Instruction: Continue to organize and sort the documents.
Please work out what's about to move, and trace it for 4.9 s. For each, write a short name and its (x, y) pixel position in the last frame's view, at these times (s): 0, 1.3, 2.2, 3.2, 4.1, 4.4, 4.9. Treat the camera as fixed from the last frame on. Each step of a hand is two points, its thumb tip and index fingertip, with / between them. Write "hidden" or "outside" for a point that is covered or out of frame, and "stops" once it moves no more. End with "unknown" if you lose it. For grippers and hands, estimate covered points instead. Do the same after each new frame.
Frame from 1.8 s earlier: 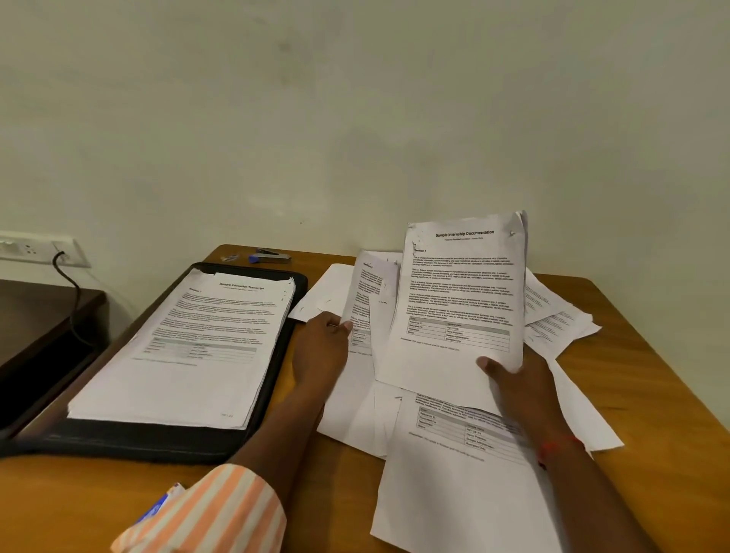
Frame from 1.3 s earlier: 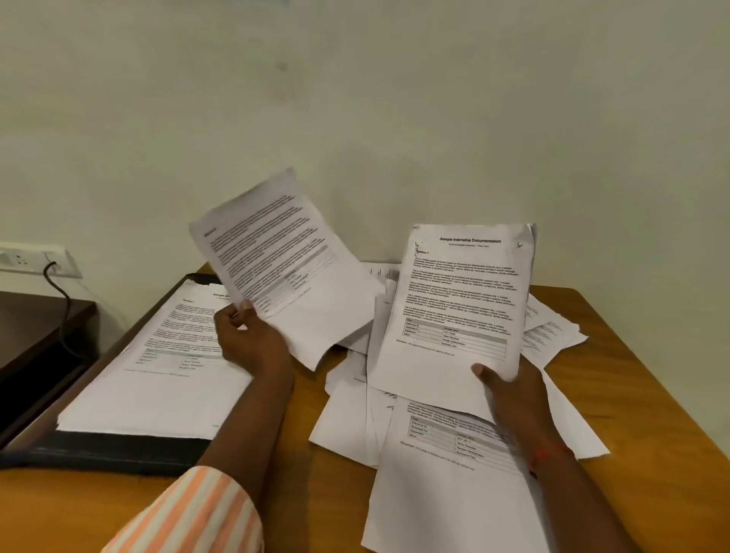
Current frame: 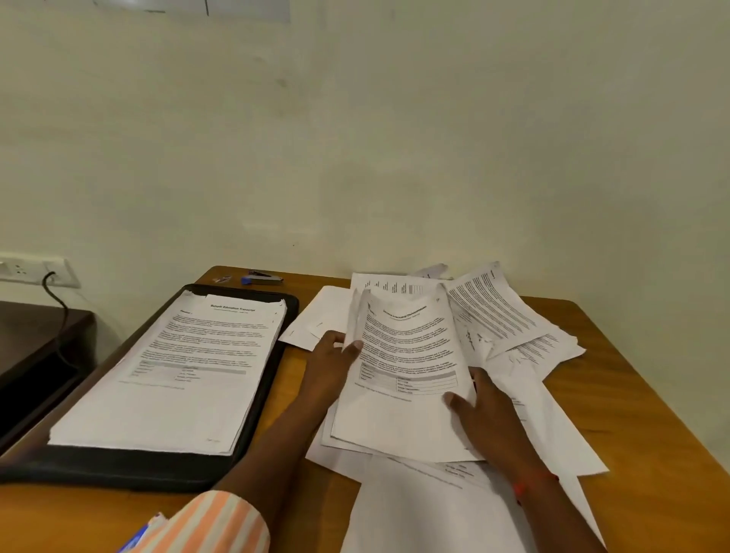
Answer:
printed document with title page: (405, 371) (434, 387) (428, 369) (431, 361) (399, 378) (368, 401) (315, 395)
left hand: (356, 338)/(352, 341) (354, 353)/(346, 326) (360, 404)/(346, 375) (364, 348)/(362, 327) (326, 312)/(331, 308) (303, 310)/(309, 314) (263, 308)/(266, 314)
right hand: (447, 391)/(452, 369) (480, 401)/(494, 368) (454, 429)/(470, 401) (450, 427)/(469, 397) (441, 411)/(446, 379) (415, 410)/(405, 388) (362, 342)/(362, 336)

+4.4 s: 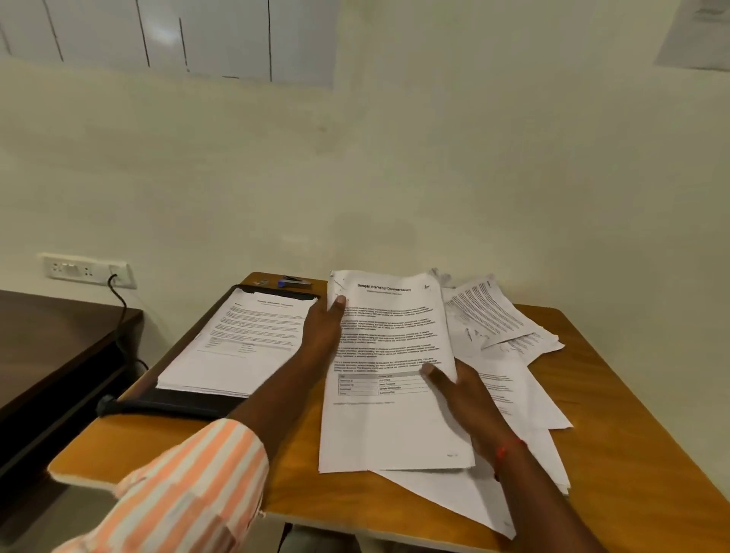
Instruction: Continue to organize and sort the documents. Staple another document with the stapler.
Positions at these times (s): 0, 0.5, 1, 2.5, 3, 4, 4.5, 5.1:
printed document with title page: (390, 363) (346, 367) (329, 377) (334, 373) (337, 377) (336, 375) (331, 372) (319, 373)
small blue stapler: (294, 282) (294, 282) (294, 282) (313, 276) (306, 297) (306, 297) (319, 286) (292, 284)
left hand: (342, 297)/(344, 302) (308, 298)/(308, 304) (291, 302)/(290, 303) (290, 307)/(293, 320) (293, 307)/(294, 316) (295, 308)/(295, 319) (285, 302)/(283, 298) (273, 311)/(269, 306)
right hand: (425, 363)/(418, 352) (383, 327)/(382, 324) (323, 284)/(327, 284) (301, 281)/(313, 287) (294, 309)/(302, 298) (298, 309)/(310, 298) (319, 293)/(324, 291) (302, 287)/(303, 283)

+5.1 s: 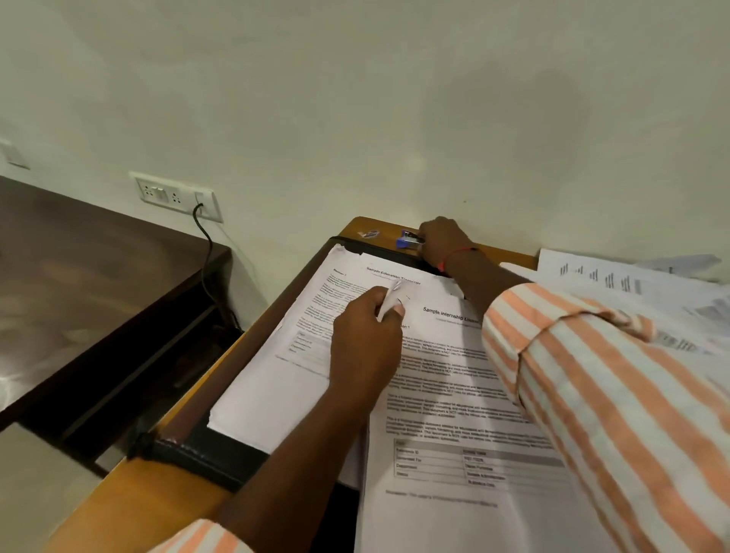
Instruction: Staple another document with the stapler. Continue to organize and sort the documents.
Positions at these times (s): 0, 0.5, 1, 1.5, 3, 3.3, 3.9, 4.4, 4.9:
printed document with title page: (468, 422) (465, 408) (482, 362) (373, 348) (353, 346) stops
printed sheet with table: outside outside outside outside outside outside (666, 541) (673, 523) (676, 523)
left hand: (395, 299)/(388, 285) (389, 289)/(392, 292) (399, 320)/(396, 336) (289, 335)/(288, 313) (633, 411)/(592, 369) (690, 424)/(630, 390) (600, 395)/(584, 361) (578, 380)/(564, 354) (579, 375)/(580, 368)
right hand: (427, 247)/(426, 240) (514, 251)/(522, 275) (556, 368)/(542, 368) (438, 358)/(449, 342) outside outside outside outside outside

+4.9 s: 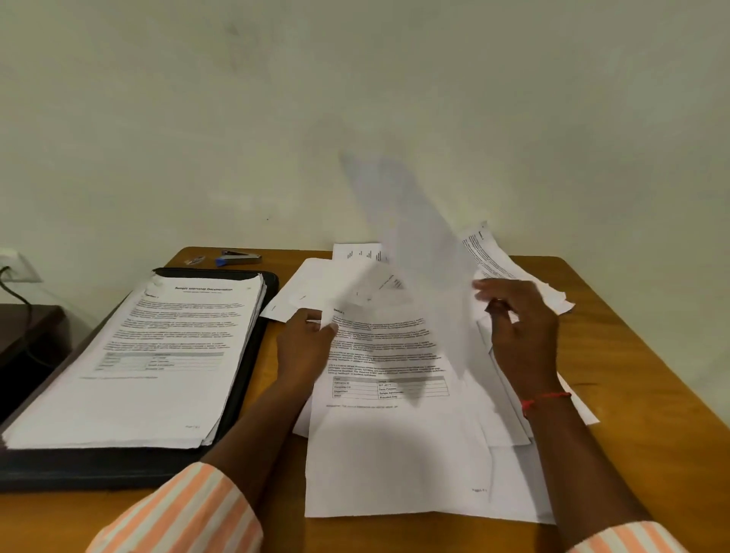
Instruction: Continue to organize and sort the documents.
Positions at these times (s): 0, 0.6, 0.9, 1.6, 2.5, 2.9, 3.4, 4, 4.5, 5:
printed sheet with table: (394, 393) (388, 477) (358, 423) (360, 413) (329, 406) (318, 416) (336, 316) (333, 316) (331, 315) (317, 317)
printed sheet with table: (416, 251) (390, 363) (430, 347) (439, 347) (409, 391) (411, 422) (356, 418) (363, 421) (371, 419) (287, 468)
title sheet with torn corner: hidden hidden hidden hidden hidden hidden (453, 341) (458, 368) (462, 362) (476, 276)
left hand: (333, 323)/(329, 318) (328, 317)/(322, 315) (328, 320)/(326, 316) (324, 317)/(327, 315) (329, 322)/(324, 316) (326, 319)/(324, 316) (308, 316)/(297, 297) (348, 331)/(322, 296) (394, 365)/(377, 340) (395, 323)/(385, 296)
right hand: (496, 301)/(480, 296) (459, 324)/(458, 312) (478, 314)/(493, 300) (374, 367)/(383, 372) (399, 362)/(428, 351) (386, 395)/(426, 394) (392, 374)/(406, 358) (447, 347)/(486, 340) (460, 348)/(472, 337) (429, 330)/(420, 308)

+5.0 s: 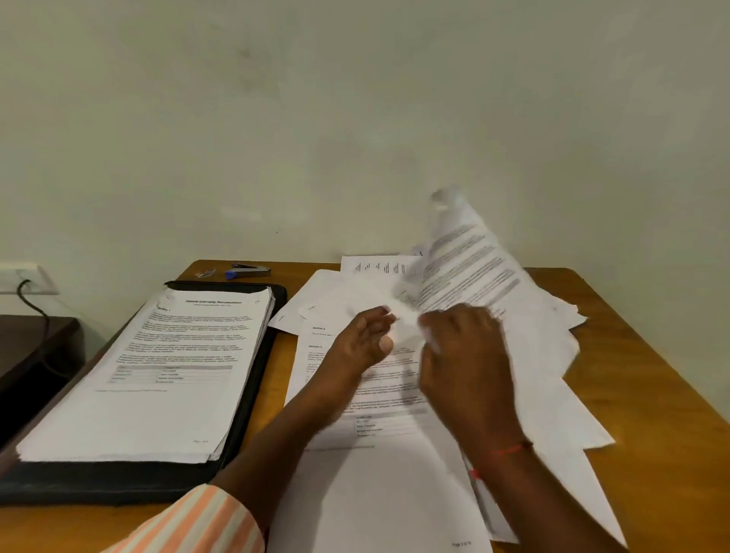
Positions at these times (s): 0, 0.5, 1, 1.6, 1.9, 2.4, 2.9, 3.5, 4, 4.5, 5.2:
title sheet with torn corner: (485, 291) (446, 363) (406, 391) (405, 417) (404, 419) stops
printed sheet with creased corner: hidden hidden hidden hidden hidden hidden hidden hidden (500, 417) (496, 403) (515, 352)
printed sheet with paragraphs: hidden hidden hidden (405, 303) (424, 308) (427, 309) (426, 310) (433, 306) (423, 309) (426, 298) (426, 298)
left hand: (403, 338)/(393, 310) (373, 352)/(375, 333) (349, 349)/(362, 328) (338, 337)/(348, 333) (339, 340)/(347, 338) stops
right hand: (438, 344)/(428, 322) (388, 370)/(389, 360) (433, 347)/(451, 326) (440, 358)/(443, 351) (461, 342)/(466, 348) (468, 344)/(479, 336) (462, 347)/(488, 331) (480, 343)/(478, 346) (471, 342)/(474, 351) (451, 358)/(459, 356) (531, 324)/(530, 319)

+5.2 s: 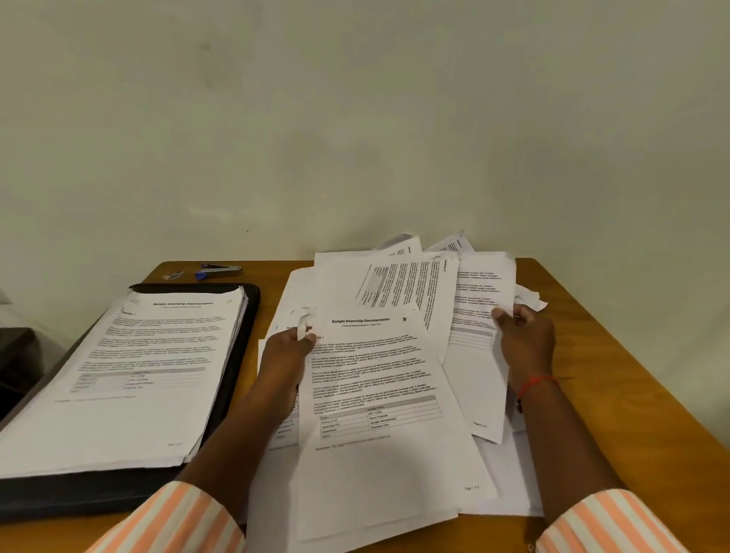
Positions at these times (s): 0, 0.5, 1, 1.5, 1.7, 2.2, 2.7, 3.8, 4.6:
title sheet with torn corner: (380, 413) (378, 413) (379, 412) (383, 413) (383, 413) (384, 413) (384, 416) (345, 420) (369, 411)
printed sheet with creased corner: (479, 336) (499, 300) (489, 315) (465, 377) (465, 377) (465, 377) (465, 377) (402, 357) (461, 344)
printed sheet with paragraphs: (399, 285) (399, 285) (399, 285) (399, 285) (399, 285) (399, 285) (377, 291) hidden (402, 303)
right hand: (496, 310)/(495, 306) (539, 292)/(536, 294) (524, 299)/(524, 302) (438, 288)/(442, 285) (408, 271)/(420, 280) (411, 276)/(410, 271) (409, 287)/(404, 286) (401, 330)/(387, 333) (471, 341)/(469, 352)

